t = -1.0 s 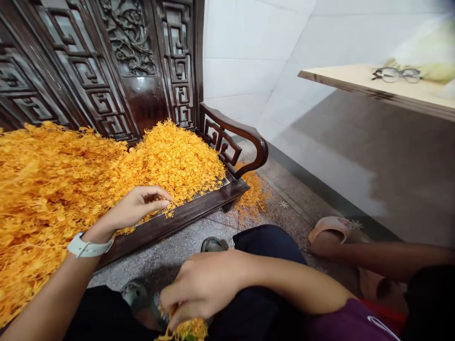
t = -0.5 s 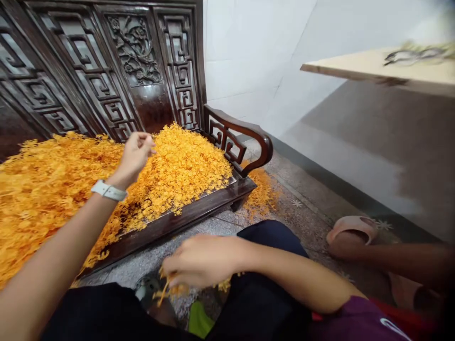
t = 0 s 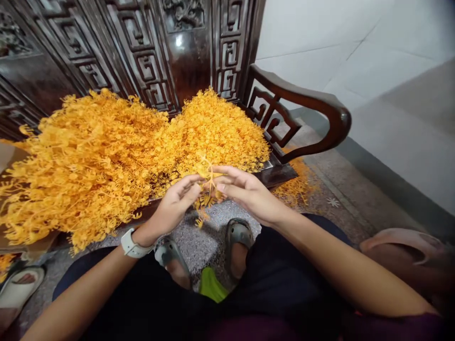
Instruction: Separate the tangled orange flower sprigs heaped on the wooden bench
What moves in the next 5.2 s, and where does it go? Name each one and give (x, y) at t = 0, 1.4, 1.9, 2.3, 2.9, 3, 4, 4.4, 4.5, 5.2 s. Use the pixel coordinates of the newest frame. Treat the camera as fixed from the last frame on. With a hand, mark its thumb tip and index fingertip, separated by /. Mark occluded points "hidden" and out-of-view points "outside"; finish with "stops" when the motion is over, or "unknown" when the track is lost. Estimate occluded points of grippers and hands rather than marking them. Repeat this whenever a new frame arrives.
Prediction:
orange flower sprig: (206, 192) (216, 270) (211, 274) (211, 270) (227, 206) (231, 201) (280, 144) (284, 167) (277, 170) (271, 151)
small orange floret: hidden hidden (187, 227) (203, 185) hidden hidden hidden hidden hidden hidden
small orange floret: hidden hidden hidden hidden hidden (206, 184) (227, 250) (209, 101) (191, 60) hidden
left hand: (199, 183)/(204, 180) (178, 185)/(183, 177) (199, 215)/(206, 219) (204, 193)/(208, 178) (211, 192)/(213, 197) (213, 194)/(210, 203) (220, 238)/(232, 248) (211, 121)/(213, 123) (196, 75)/(195, 79) (278, 122)/(262, 129)
right hand: (216, 187)/(210, 172) (220, 288)/(229, 278) (216, 282)/(223, 279) (217, 278)/(223, 275) (216, 186)/(221, 192) (218, 182)/(223, 188) (283, 108)/(284, 119) (268, 125)/(267, 135) (268, 125)/(267, 135) (277, 129)/(278, 116)

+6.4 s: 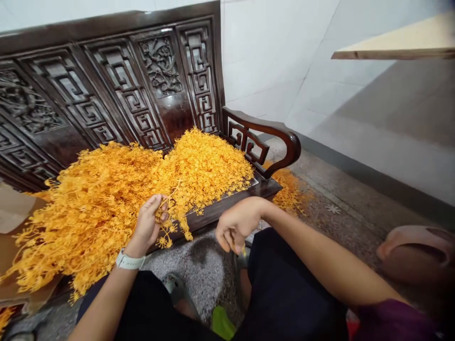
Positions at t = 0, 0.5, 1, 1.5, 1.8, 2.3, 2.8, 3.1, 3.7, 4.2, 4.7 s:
orange flower sprig: (174, 214) (186, 216) (215, 230) (217, 219) (236, 191) (234, 201) (216, 192) (213, 199) (167, 230) (147, 230) (154, 222)
small orange floret: hidden hidden hidden (199, 208) (242, 275) (177, 130) hidden hidden hidden hidden hidden
small orange floret: hidden hidden hidden hidden hidden hidden hidden hidden (212, 266) (183, 127) hidden
left hand: (165, 196)/(167, 201) (180, 205)/(180, 207) (192, 197)/(190, 196) (198, 206)/(199, 211) (236, 270)/(248, 281) (174, 134)/(176, 131) (222, 169)/(220, 166) (215, 176)/(209, 177) (162, 208)/(151, 203) (147, 206)/(144, 206) (149, 198)/(142, 195)
right hand: (239, 249)/(228, 237) (203, 183)/(205, 185) (189, 196)/(201, 198) (196, 183)/(207, 189) (223, 156)/(233, 163) (219, 165)/(229, 174) (218, 172)/(217, 180) (216, 178)/(215, 183) (202, 263)/(210, 273) (194, 175)/(190, 179) (163, 226)/(161, 220)

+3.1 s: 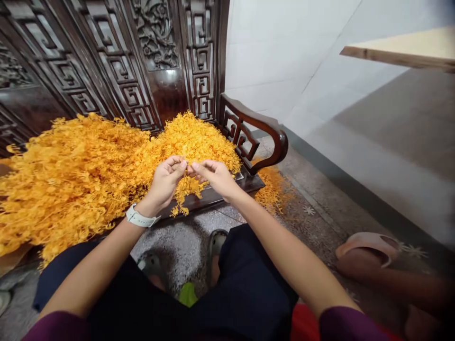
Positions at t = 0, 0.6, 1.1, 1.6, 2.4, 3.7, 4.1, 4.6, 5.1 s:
orange flower sprig: (185, 188) (136, 213) (114, 211) (123, 204) (140, 191) (113, 175) (131, 178) (155, 185) (168, 171)
small orange floret: hidden (168, 251) (167, 106) hidden hidden hidden hidden hidden hidden
left hand: (189, 164)/(185, 164) (133, 191)/(121, 184) (115, 187)/(114, 186) (120, 179)/(113, 174) (139, 169)/(135, 164) (102, 164)/(87, 156) (132, 168)/(126, 162) (147, 179)/(148, 173) (154, 181)/(158, 183)
right hand: (190, 167)/(192, 171) (157, 248)/(165, 257) (175, 161)/(171, 165) (131, 208)/(132, 202) (142, 200)/(145, 190) (176, 156)/(171, 171) (150, 193)/(154, 187) (153, 182)/(159, 184) (163, 171)/(170, 170)

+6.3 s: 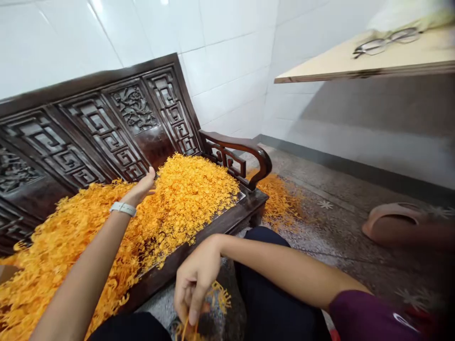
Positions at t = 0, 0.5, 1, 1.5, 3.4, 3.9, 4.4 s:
orange flower sprig: (199, 313) (202, 183) (223, 175) (192, 230) hidden (147, 203) (168, 208)
left hand: (160, 169)/(161, 173) (185, 183)/(201, 204) (227, 207)/(221, 202) (191, 205)/(201, 225) unknown
right hand: (201, 329)/(194, 331) (208, 179)/(208, 183) (228, 171)/(229, 175) (203, 188)/(205, 186) (159, 260)/(161, 265) (191, 209)/(191, 205) (186, 215)/(189, 221)

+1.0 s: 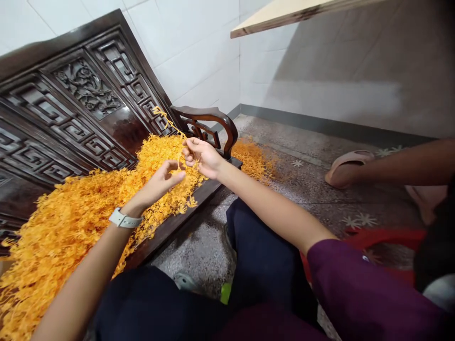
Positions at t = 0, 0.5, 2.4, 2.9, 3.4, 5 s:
orange flower sprig: (182, 147) (157, 198) hidden (121, 186) (142, 187) hidden
left hand: (185, 174)/(185, 172) (152, 176)/(166, 193) unknown
right hand: (186, 143)/(187, 146) (163, 161)/(167, 160) (123, 221)/(131, 227) (158, 182)/(161, 180) (151, 187)/(158, 192) unknown

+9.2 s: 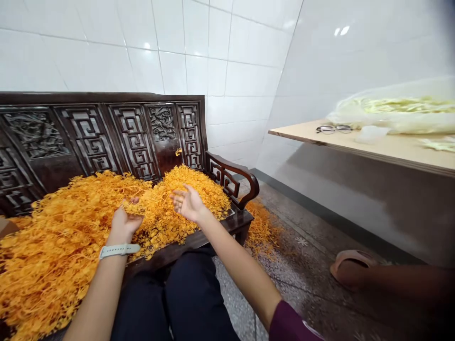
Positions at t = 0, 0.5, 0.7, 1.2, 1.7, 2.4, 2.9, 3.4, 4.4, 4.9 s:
orange flower sprig: hidden (162, 192) (172, 191) (152, 189) (144, 189) (145, 203) (133, 209) (144, 200) (159, 216) (138, 197)
small orange floret: hidden hidden hidden hidden hidden (174, 218) (176, 285) hidden hidden hidden
right hand: (182, 182)/(175, 191) (185, 185)/(185, 183) (192, 179)/(194, 180) (193, 190)/(190, 195) (162, 219)/(165, 215) (171, 217)/(174, 224) (166, 278)/(168, 284) (165, 192)/(164, 191) (179, 236)/(166, 238) (172, 310)/(185, 304)

